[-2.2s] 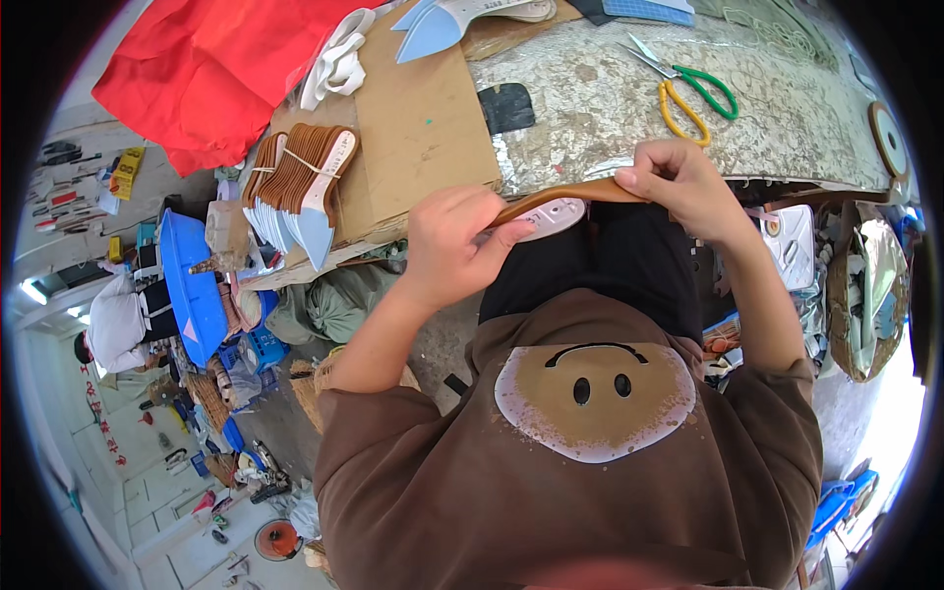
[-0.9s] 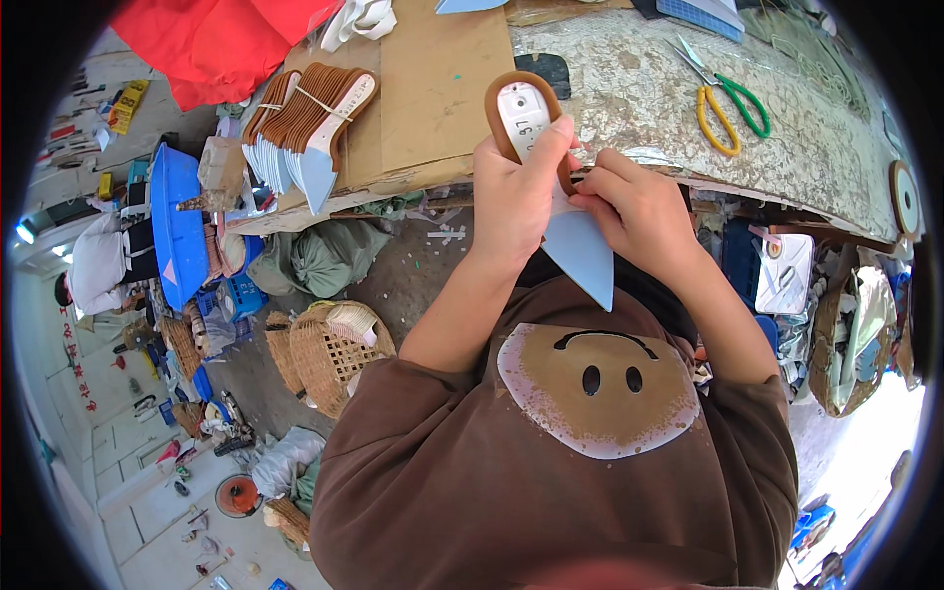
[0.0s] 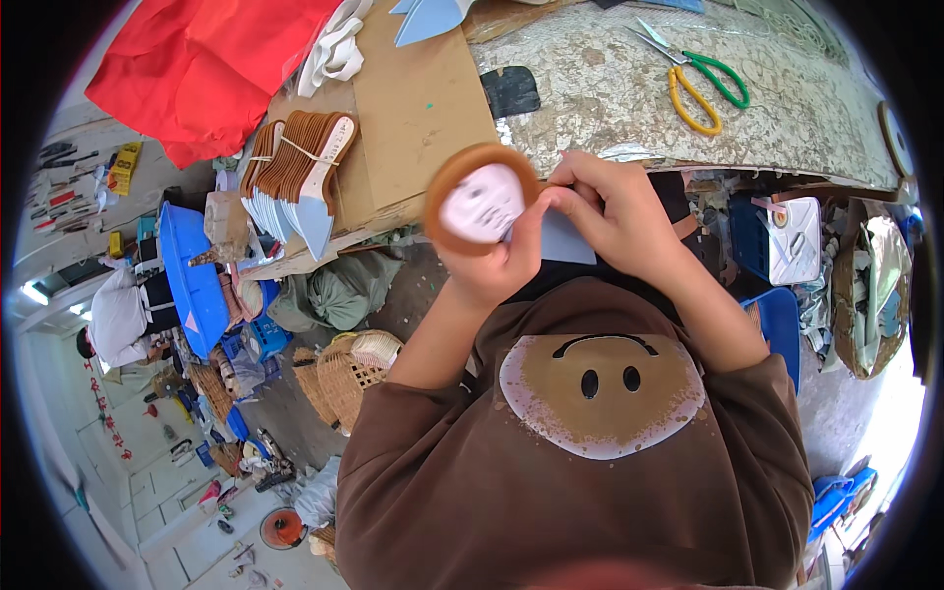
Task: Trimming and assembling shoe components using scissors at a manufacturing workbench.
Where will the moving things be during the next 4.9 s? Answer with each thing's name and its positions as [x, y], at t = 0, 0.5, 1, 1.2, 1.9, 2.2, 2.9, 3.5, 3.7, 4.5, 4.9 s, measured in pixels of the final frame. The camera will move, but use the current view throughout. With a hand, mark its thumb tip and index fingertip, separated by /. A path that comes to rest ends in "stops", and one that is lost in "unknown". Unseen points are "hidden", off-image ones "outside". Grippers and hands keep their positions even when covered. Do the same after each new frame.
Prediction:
white insole with blue pointed toe: [509, 211] [529, 251] [446, 179] [452, 179] [574, 287] [465, 217] [485, 225] [382, 164] stops
white insole with blue pointed toe: [438, 18] [438, 18] [438, 18] [438, 18] [438, 18] [438, 18] [438, 18] [438, 18] outside [436, 126] [408, 150]
scissors with green and yellow handles: [684, 63] [684, 63] [683, 65] [684, 81] [588, 237] [655, 172] [676, 68] stops
brown edging strip: [683, 227] [672, 235] [588, 204] [588, 205] [629, 210] [579, 218] [579, 218] [579, 218] [579, 218] [579, 218] [634, 220]
left hand: [531, 196]/[519, 179] [508, 271]/[523, 272] [457, 179]/[472, 173] [467, 179]/[471, 172] [558, 232]/[545, 215] [510, 209]/[502, 193] [428, 189]/[479, 186] [353, 353]/[642, 376] [251, 387]/[617, 588] [342, 487]/outside [514, 499]/[648, 455]
right hand: [555, 191]/[561, 186] [555, 243]/[553, 226] [720, 105]/[707, 65] [730, 110]/[720, 84] [582, 290]/[593, 229] [643, 193]/[647, 148] [520, 249]/[534, 242] outside outside [558, 101]/[538, 59] [535, 214]/[549, 204]

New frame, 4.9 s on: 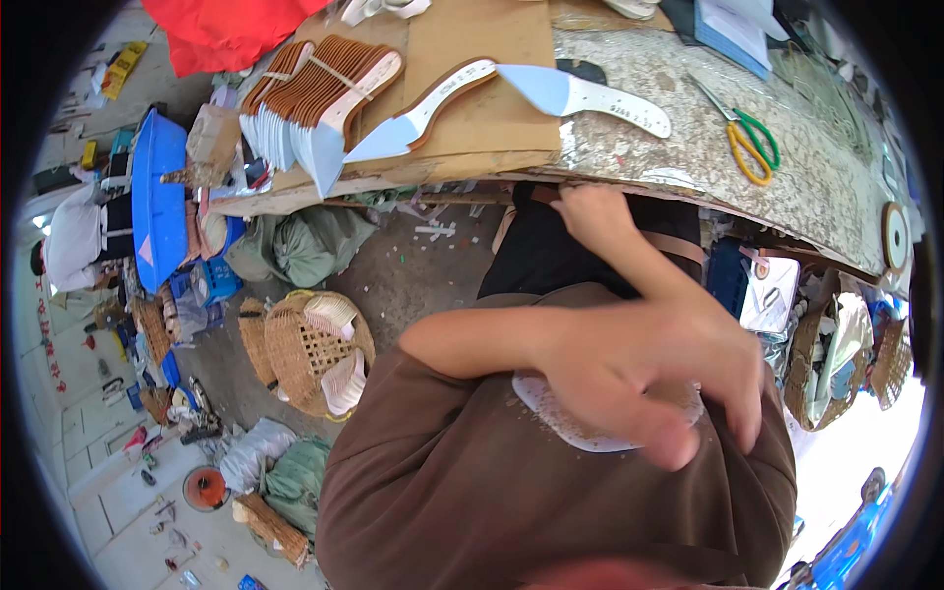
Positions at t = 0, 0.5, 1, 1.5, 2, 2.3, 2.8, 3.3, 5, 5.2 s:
white insole with blue pointed toe: [584, 96] [602, 102] [597, 103] [606, 110] [590, 103] [590, 103] [619, 125] [635, 137] [556, 191] [569, 178]
brown edging strip: [656, 240] [629, 168] [686, 145] [682, 149] [681, 188] [683, 201] [687, 188] [702, 195] [591, 177] [623, 175]
left hand: [668, 487]/[733, 446] [554, 100]/[547, 91] [560, 92]/[558, 67] [572, 95]/[567, 93] [579, 83]/[586, 82] [586, 79]/[585, 77] [608, 112]/[617, 113] [646, 149]/[616, 129] [591, 142]/[588, 148] [604, 185]/[603, 162]
right hand: [558, 208]/[573, 202] [634, 175]/[628, 170] [586, 73]/[577, 65] [593, 75]/[594, 67] [611, 93]/[619, 92] [619, 96]/[625, 94] [646, 122]/[658, 117] [668, 135]/[689, 133] [586, 198]/[599, 193] [614, 187]/[610, 164]

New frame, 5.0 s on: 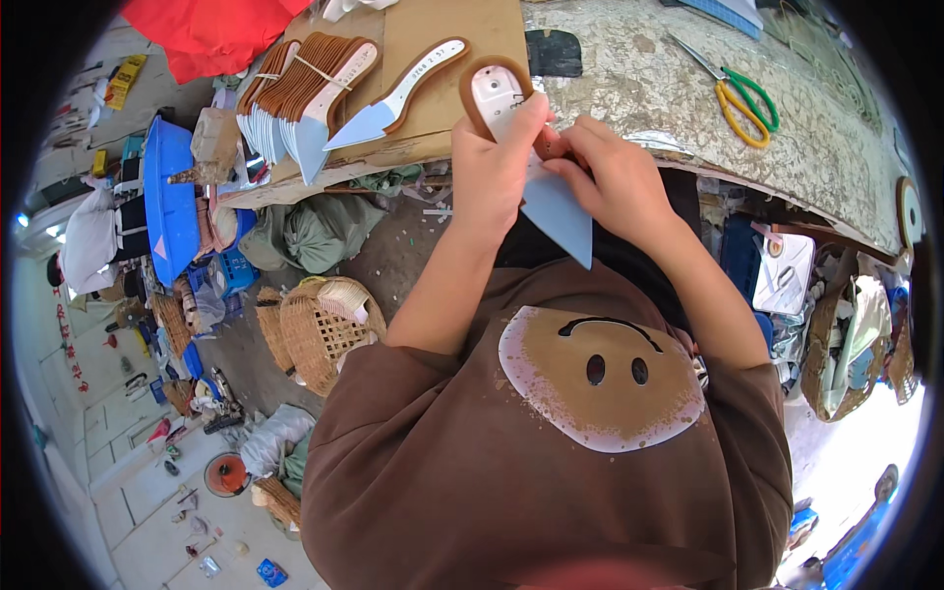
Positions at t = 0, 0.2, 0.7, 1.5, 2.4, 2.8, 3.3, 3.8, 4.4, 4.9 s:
white insole with blue pointed toe: [528, 162] [535, 148] [459, 172] [521, 167] [451, 137] [474, 165] [508, 248] [514, 239] [472, 183] [514, 147]
scissors with green and yellow handles: [726, 81] [726, 81] [726, 81] [726, 81] [579, 146] [579, 133] [571, 211] [632, 203] [669, 176] [714, 75]
brown edging strip: [552, 143] [568, 135] [546, 162] [571, 214] [540, 170] [540, 170] [543, 125] [587, 130] stops
left hand: [546, 107]/[547, 114] [564, 149]/[562, 126] [522, 155]/[507, 139] [518, 172]/[537, 188] [432, 112]/[472, 116] [459, 132]/[496, 147] [513, 181]/[501, 159] [555, 185]/[544, 150] [539, 156]/[517, 124] [576, 149]/[565, 139]
right hand: [557, 166]/[569, 160] [577, 151]/[573, 128] [567, 175]/[562, 158] [601, 183]/[589, 170] [552, 193]/[577, 114] [557, 160]/[572, 105] [556, 250]/[557, 193] [619, 250]/[619, 194] [655, 191]/[659, 161] [608, 151]/[620, 176]

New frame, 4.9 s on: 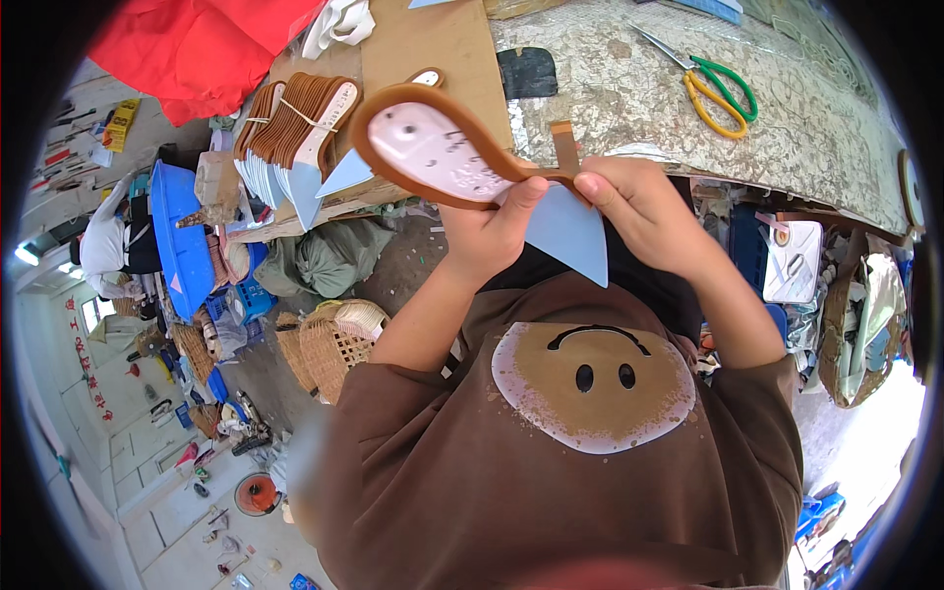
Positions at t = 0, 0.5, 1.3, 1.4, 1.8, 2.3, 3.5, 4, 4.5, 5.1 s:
white insole with blue pointed toe: [494, 177] [542, 196] [366, 120] stops
scissors with green and yellow handles: [693, 71] [693, 71] [693, 71] [693, 71] [693, 71] [693, 71] [685, 68] [635, 230] [633, 258] [710, 65]
brown edging strip: [565, 146] [565, 146] [550, 135] [549, 134] hidden hidden hidden hidden hidden hidden
long brown edging strip: hidden hidden [893, 236] [896, 240] [906, 241] [835, 253] [620, 266] [586, 210] [656, 224] [755, 207]
small tan strip offcut: hidden hidden hidden hidden hidden hidden hidden [575, 148] [601, 192] [583, 191]
left hand: [543, 187]/[534, 174] [515, 177]/[548, 176] [549, 176]/[580, 154] [540, 172]/[568, 161] [430, 304]/[422, 254] [689, 291]/[724, 243] [481, 225]/[479, 222] [545, 184]/[549, 185] [573, 221]/[573, 225] [592, 93]/[593, 97]
right hand: [576, 183]/[595, 203] [573, 218]/[598, 236] [872, 226]/[867, 227] [882, 233]/[878, 234] [895, 242]/[888, 234] [752, 261]/[729, 262] [725, 100]/[711, 69] [642, 270]/[629, 210] [632, 305]/[631, 248] [619, 164]/[613, 166]

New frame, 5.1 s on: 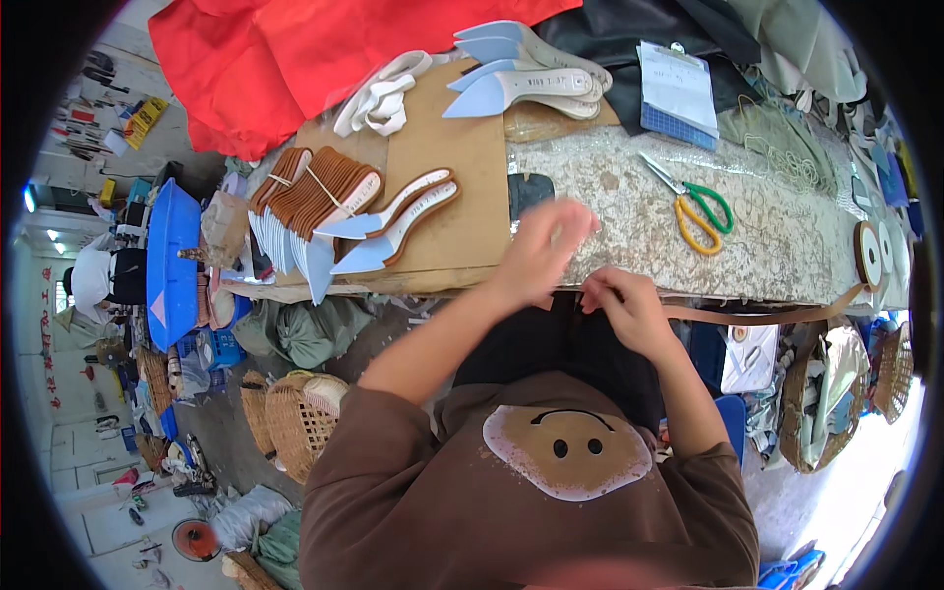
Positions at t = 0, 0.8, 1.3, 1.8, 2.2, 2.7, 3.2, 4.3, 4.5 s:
white insole with blue pointed toe: [518, 86] [540, 92] [523, 160] [533, 236] [569, 232] [567, 229] [572, 247] [603, 245] [623, 253]
long brown edging strip: [708, 316] [707, 308] [712, 316] [734, 322] [643, 279] [642, 271] [652, 273] [755, 308] [760, 310]
small tan strip offcut: [566, 302] [545, 299] stops
left hand: [587, 223]/[586, 224] [536, 108]/[536, 82] [564, 159]/[586, 135] [523, 242]/[510, 205] [555, 218]/[561, 204] [546, 217]/[547, 188] [550, 228]/[552, 223] [596, 224]/[607, 221] [615, 244]/[611, 236]
right hand: [600, 282]/[594, 283] [623, 234]/[614, 245] [625, 231]/[616, 240] [661, 240]/[646, 237] [573, 194]/[566, 169] [567, 204]/[558, 194] [585, 216]/[592, 217] [636, 244]/[650, 240] [646, 248]/[657, 242]

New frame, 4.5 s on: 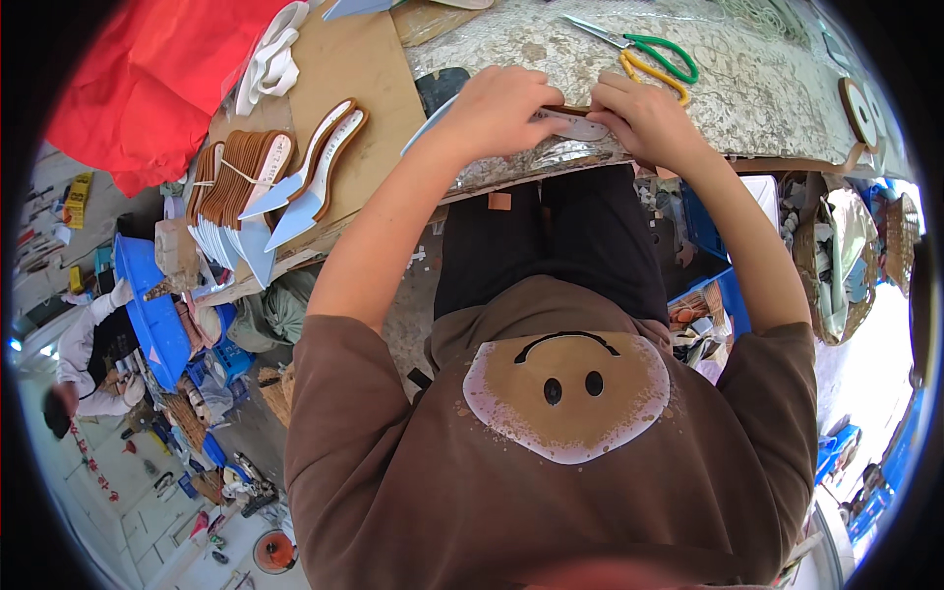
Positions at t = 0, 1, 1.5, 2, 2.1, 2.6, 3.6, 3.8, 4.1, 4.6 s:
white insole with blue pointed toe: [558, 122] [391, 254] [477, 215] [515, 211] [513, 200] [472, 229] [307, 338] [322, 270] [338, 229] [445, 319]
scissors with green and yellow handles: [627, 46] [627, 46] [627, 46] [627, 46] [627, 46] [627, 46] [627, 44] [638, 54] [512, 272] [465, 265]
long brown edging strip: [752, 164] [422, 178] [663, 182] [719, 184] [727, 180] [733, 211] [553, 265] [532, 273] [585, 242] [585, 241]
left hand: [556, 120]/[550, 113] [358, 200]/[383, 195] [448, 124]/[467, 113] [542, 175]/[535, 166] [556, 198]/[548, 181] [529, 207]/[511, 188] [304, 342]/[330, 338] [322, 275]/[350, 262] [357, 223]/[356, 211] [419, 264]/[399, 252]
right hand: [594, 116]/[606, 106] [439, 184]/[446, 180] [479, 161]/[491, 148] [546, 209]/[563, 198] [555, 198]/[571, 187] [564, 202]/[558, 183] [661, 70]/[641, 38] [662, 73]/[659, 56] [527, 319]/[502, 228] [467, 319]/[468, 251]

